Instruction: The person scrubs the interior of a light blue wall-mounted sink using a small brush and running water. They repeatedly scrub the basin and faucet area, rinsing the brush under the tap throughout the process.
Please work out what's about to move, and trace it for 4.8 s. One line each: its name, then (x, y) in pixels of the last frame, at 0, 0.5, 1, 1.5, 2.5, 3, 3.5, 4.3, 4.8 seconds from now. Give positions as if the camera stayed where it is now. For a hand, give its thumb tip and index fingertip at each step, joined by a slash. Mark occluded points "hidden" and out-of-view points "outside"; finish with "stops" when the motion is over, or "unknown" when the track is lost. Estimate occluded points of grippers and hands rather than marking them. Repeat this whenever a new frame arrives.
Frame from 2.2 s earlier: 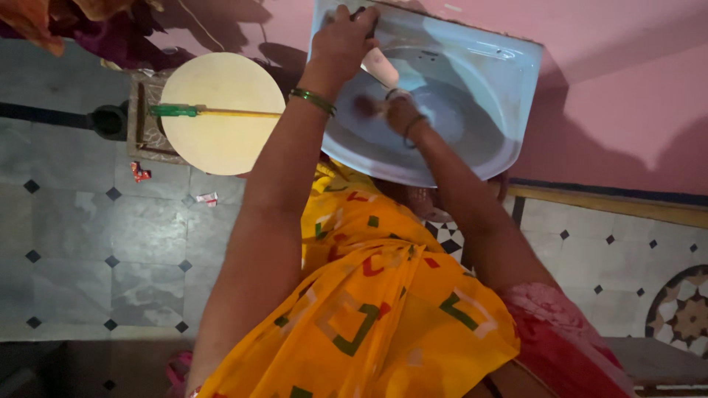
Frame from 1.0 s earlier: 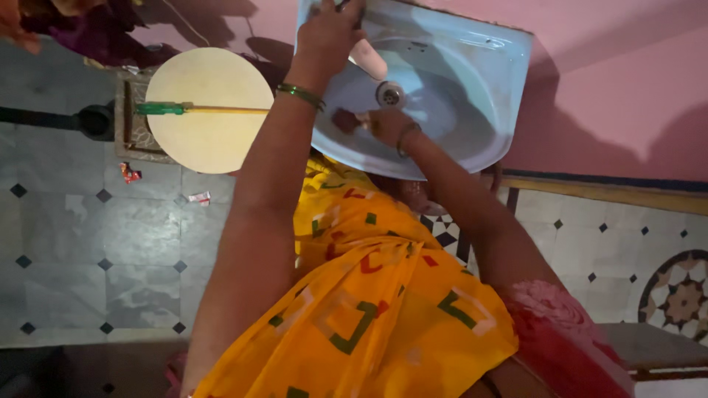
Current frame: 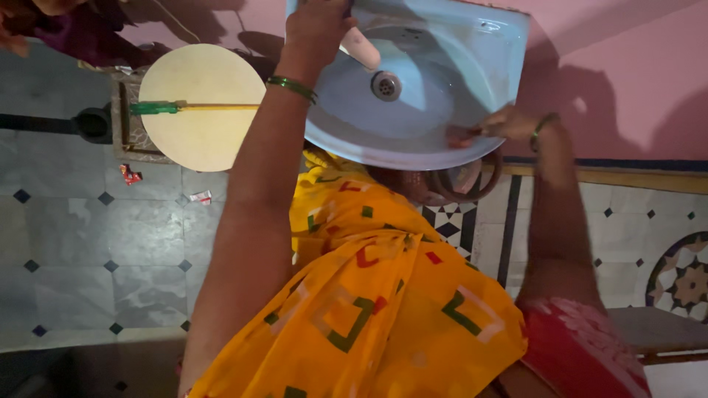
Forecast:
small scrub brush with dark handle: (473, 133) (381, 129) (340, 110) (441, 100) (467, 48) (386, 48) (521, 52) (456, 44) (459, 159)
left hand: (352, 20)/(345, 10) (353, 21)/(343, 5) (346, 19)/(334, 6) (341, 20)/(341, 6) (332, 25)/outside (332, 24)/outside (332, 27)/outside (318, 16)/(322, 14) (321, 25)/(325, 22)
right hand: (474, 136)/(466, 135) (394, 121)/(385, 121) (353, 117)/(347, 109) (426, 109)/(424, 103) (472, 65)/(464, 47) (392, 44)/(386, 33) (506, 77)/(505, 60) (458, 52)/(457, 47) (451, 171)/(465, 147)

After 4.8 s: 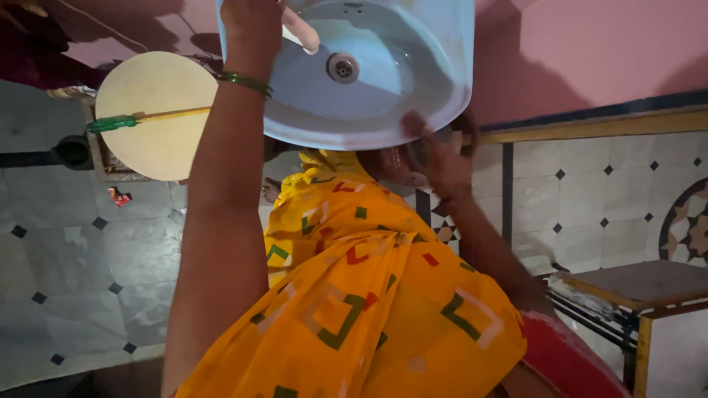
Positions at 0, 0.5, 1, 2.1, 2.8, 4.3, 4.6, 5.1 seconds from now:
small scrub brush with dark handle: (421, 135) (355, 82) (340, 76) (353, 86) (353, 86) (353, 86) (353, 86) (376, 64)
left hand: (263, 17)/(267, 13) (283, 4)/(273, 1) (285, 26)/outside (322, 62)/(324, 61) (312, 65)/(316, 65) outside (299, 0)/outside (290, 1)/outside
right hand: (415, 148)/(427, 121) (368, 100)/(357, 81) (331, 42)/(325, 43) (327, 30)/(321, 32) (368, 104)/(373, 114) (359, 25)/(354, 29) (411, 37)/(413, 30) (394, 75)/(391, 66)

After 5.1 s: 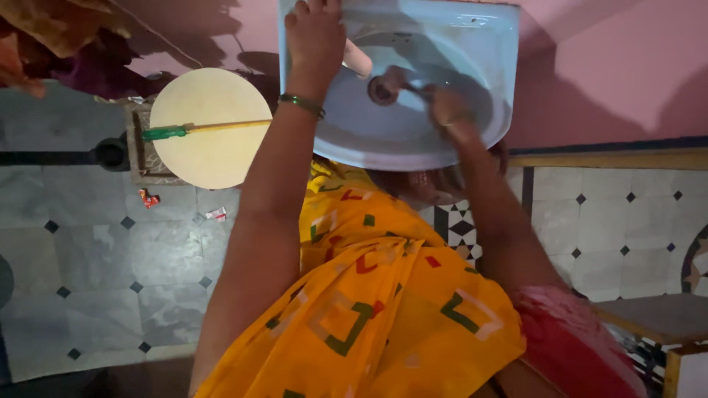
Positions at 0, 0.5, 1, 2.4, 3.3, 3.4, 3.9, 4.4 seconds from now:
small scrub brush with dark handle: (412, 87) (354, 121) (375, 118) (362, 122) (355, 126) (396, 126) (345, 108) (367, 37)
right hand: (430, 99)/(427, 90) (376, 126)/(368, 117) (390, 118)/(384, 116) (384, 123)/(377, 116) (378, 132)/(369, 122) (410, 124)/(406, 120) (365, 117)/(360, 107) (390, 64)/(384, 41)

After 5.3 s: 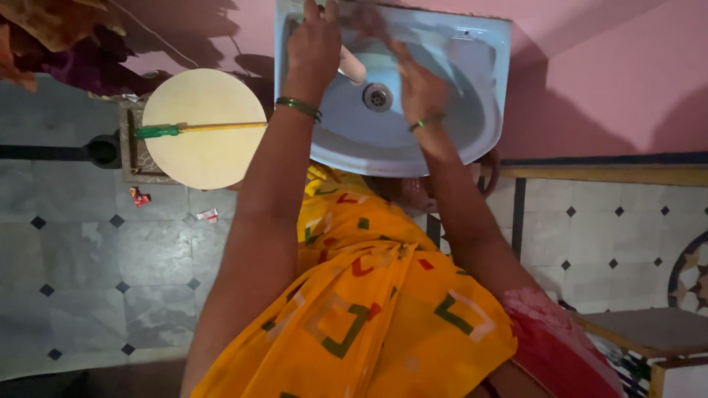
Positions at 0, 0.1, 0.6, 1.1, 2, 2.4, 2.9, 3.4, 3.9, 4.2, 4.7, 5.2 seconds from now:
small scrub brush with dark handle: (385, 38) (365, 41) (507, 97) (366, 140) (346, 122) (417, 105) (386, 104) (388, 113) (390, 122) stops
left hand: (331, 47)/(325, 3) (330, 42)/(325, 3) (332, 46)/(328, 9) (336, 32)/(331, 24) (336, 34)/(332, 16) (341, 36)/(334, 8) (344, 33)/outside (352, 87)/(346, 85) (365, 99)/(367, 89) (367, 103)/(365, 99) (378, 96)/(383, 90) (363, 72)/(369, 57)
right hand: (402, 70)/(397, 46) (396, 66)/(384, 41) (503, 125)/(517, 104) (387, 149)/(375, 136) (371, 128)/(363, 120) (426, 112)/(424, 111) (394, 122)/(389, 106) (376, 72)/(366, 70) (375, 73)/(363, 74) (374, 64)/(363, 65) (381, 36)/(373, 30) (445, 75)/(443, 75)

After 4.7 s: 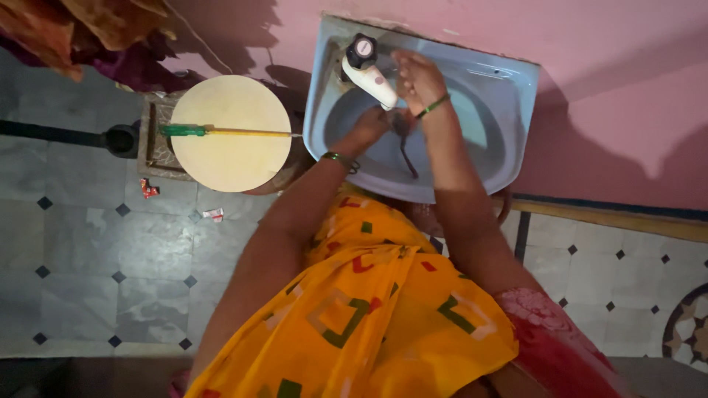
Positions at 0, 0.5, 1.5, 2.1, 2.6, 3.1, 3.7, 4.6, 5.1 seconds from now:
small scrub brush with dark handle: (404, 144) (404, 144) (361, 143) (364, 135) (446, 141) (466, 156) (394, 152) (456, 122) (363, 126)
left hand: (396, 118)/(400, 113) (388, 92)/(395, 80) (364, 59)/(370, 46) (358, 62)/(361, 41) (357, 63)/(361, 36) (359, 61)/(361, 54) (359, 64)/(361, 50) (358, 65)/(364, 34) (356, 65)/(362, 36)
right hand: (405, 64)/(399, 58) (459, 106)/(457, 106) (378, 151)/(372, 147) (384, 144)/(380, 140) (446, 145)/(443, 142) (460, 159)/(454, 157) (402, 153)/(400, 152) (460, 121)/(458, 122) (385, 134)/(382, 126)

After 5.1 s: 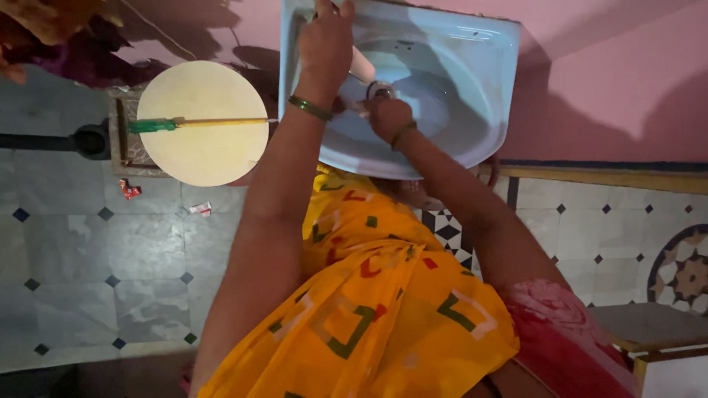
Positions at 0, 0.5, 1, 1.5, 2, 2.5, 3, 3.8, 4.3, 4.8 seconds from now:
small scrub brush with dark handle: (351, 106) (464, 99) (421, 46) (440, 59) (494, 41) (493, 57) (397, 35) (459, 166) (419, 172) (340, 153)
left hand: (337, 40)/(340, 7) (339, 41)/(339, 2) (337, 46)/(335, 0) (342, 49)/(337, 11) (340, 44)/(339, 10) (350, 26)/(344, 6) (350, 32)/(344, 8) (341, 29)/(344, 21) unknown
right hand: (374, 112)/(370, 103) (467, 100)/(470, 97) (436, 63)/(427, 44) (450, 79)/(446, 57) (499, 69)/(494, 40) (493, 83)/(494, 65) (418, 55)/(403, 35) (473, 177)/(477, 161) (428, 190)/(423, 166) (356, 171)/(342, 150)

